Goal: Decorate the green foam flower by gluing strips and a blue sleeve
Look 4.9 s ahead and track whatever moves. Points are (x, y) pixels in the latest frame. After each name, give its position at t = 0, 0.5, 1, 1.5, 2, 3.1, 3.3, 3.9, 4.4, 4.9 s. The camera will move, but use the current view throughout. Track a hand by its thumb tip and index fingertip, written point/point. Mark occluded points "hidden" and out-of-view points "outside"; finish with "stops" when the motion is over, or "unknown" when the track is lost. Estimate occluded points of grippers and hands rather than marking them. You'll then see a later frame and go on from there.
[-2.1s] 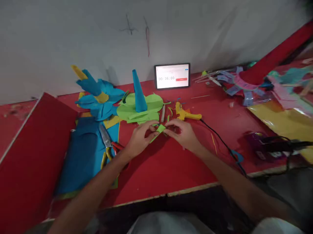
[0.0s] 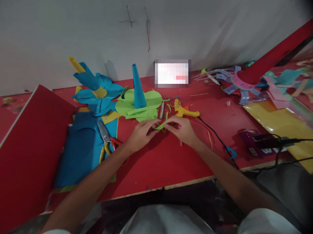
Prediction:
green foam strip: (161, 126) (162, 125) (163, 123) (161, 123) (163, 125) (163, 115) (161, 122) (143, 110) (135, 111) (132, 110)
left hand: (158, 130)/(160, 122) (157, 129)/(159, 128) (156, 128)/(157, 127) (149, 121)/(153, 122) (154, 124)/(155, 126) (145, 116)/(145, 119) (155, 124)/(154, 119) (137, 111)/(137, 111) (145, 119)/(150, 115) (130, 106)/(125, 104)
right hand: (163, 125)/(164, 126) (167, 122)/(168, 125) (170, 119)/(169, 122) (178, 112)/(178, 121) (162, 128)/(161, 121) (178, 112)/(176, 121) (170, 118)/(169, 126) (192, 105)/(189, 120) (188, 114)/(182, 109) (187, 115)/(183, 108)

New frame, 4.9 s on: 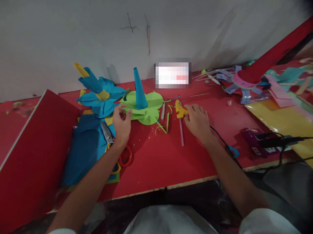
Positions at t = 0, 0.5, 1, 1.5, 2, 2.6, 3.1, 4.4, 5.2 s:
yellow hot glue gun: (181, 112) (180, 111) (178, 110) (183, 107) (183, 109) (186, 109) (177, 119) (177, 121) (177, 122)
green foam strip: (168, 122) (168, 122) (164, 122) (161, 127) (161, 126) (156, 128) (156, 131) (158, 133) (159, 134)
left hand: (132, 108)/(127, 106) (156, 128)/(161, 120) (154, 129)/(157, 125) (153, 129)/(158, 122) (152, 128)/(161, 121) (149, 123)/(153, 120) (145, 122)/(152, 118) (151, 129)/(159, 124) (153, 131)/(161, 125)
right hand: (187, 115)/(184, 108) (188, 118)/(184, 108) (182, 114)/(179, 108) (181, 111)/(182, 111) (176, 115)/(179, 117) (176, 115)/(180, 116) (175, 123)/(175, 116) stops

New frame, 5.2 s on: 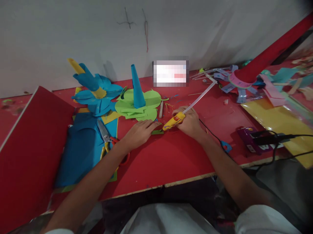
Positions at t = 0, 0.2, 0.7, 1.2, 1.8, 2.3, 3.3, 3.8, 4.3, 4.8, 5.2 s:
yellow hot glue gun: (175, 120) (175, 119) (175, 120) (175, 120) (183, 110) (180, 108) stops
green foam strip: (157, 132) (157, 133) (158, 132) (159, 132) (158, 133) (158, 133) (159, 126) stops
left hand: (151, 129)/(159, 124) (151, 129)/(159, 123) (154, 130)/(154, 132) (154, 132)/(155, 133) (157, 134)/(153, 129) (158, 135)/(151, 130) (155, 129)/(154, 129) stops
right hand: (175, 120)/(173, 116) (175, 119)/(173, 115) (175, 120)/(173, 116) (175, 120)/(172, 115) (177, 116)/(178, 111) (176, 112)/(182, 111) (159, 132)/(159, 124) (160, 126)/(162, 126) (159, 126)/(165, 128) (164, 121)/(166, 122) (171, 115)/(181, 125)

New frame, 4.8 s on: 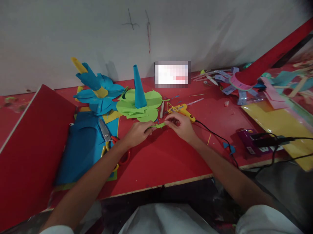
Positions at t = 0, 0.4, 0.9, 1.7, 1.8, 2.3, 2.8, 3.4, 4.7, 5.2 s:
right hand: (165, 121)/(166, 122) (172, 115)/(182, 126) (161, 127)/(162, 127) (173, 114)/(178, 124) (172, 115)/(178, 125) (161, 127)/(160, 125) (163, 125)/(162, 127) (174, 116)/(179, 126) (170, 117)/(174, 124) (165, 123)/(168, 126)

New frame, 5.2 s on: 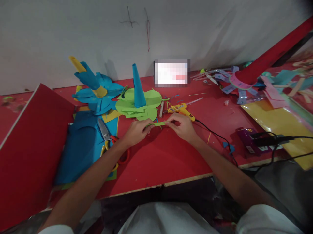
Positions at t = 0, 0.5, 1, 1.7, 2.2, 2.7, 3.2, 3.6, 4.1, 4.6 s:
right hand: (164, 122)/(168, 126) (164, 122)/(168, 126) (167, 119)/(171, 123) (166, 121)/(177, 126) (167, 122)/(179, 127) (165, 125)/(179, 127) (167, 123)/(178, 129) (170, 120)/(175, 127) (165, 125)/(176, 128) (167, 123)/(177, 128)

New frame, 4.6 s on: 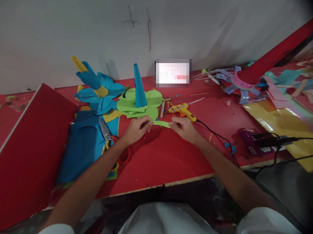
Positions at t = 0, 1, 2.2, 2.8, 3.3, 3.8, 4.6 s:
green foam strip: (162, 124) (162, 123) (162, 123) (162, 118) (160, 118) (140, 111) hidden
left hand: (153, 122)/(151, 127) (153, 123)/(151, 128) (153, 123)/(151, 127) (150, 118)/(149, 120) (148, 116)/(147, 118) (135, 107)/(135, 113) (143, 117)/(145, 114)
right hand: (168, 123)/(178, 128) (170, 120)/(176, 130) (170, 119)/(173, 128) (172, 117)/(173, 123) (169, 119)/(169, 121) (171, 119)/(172, 123) (168, 121)/(178, 128)

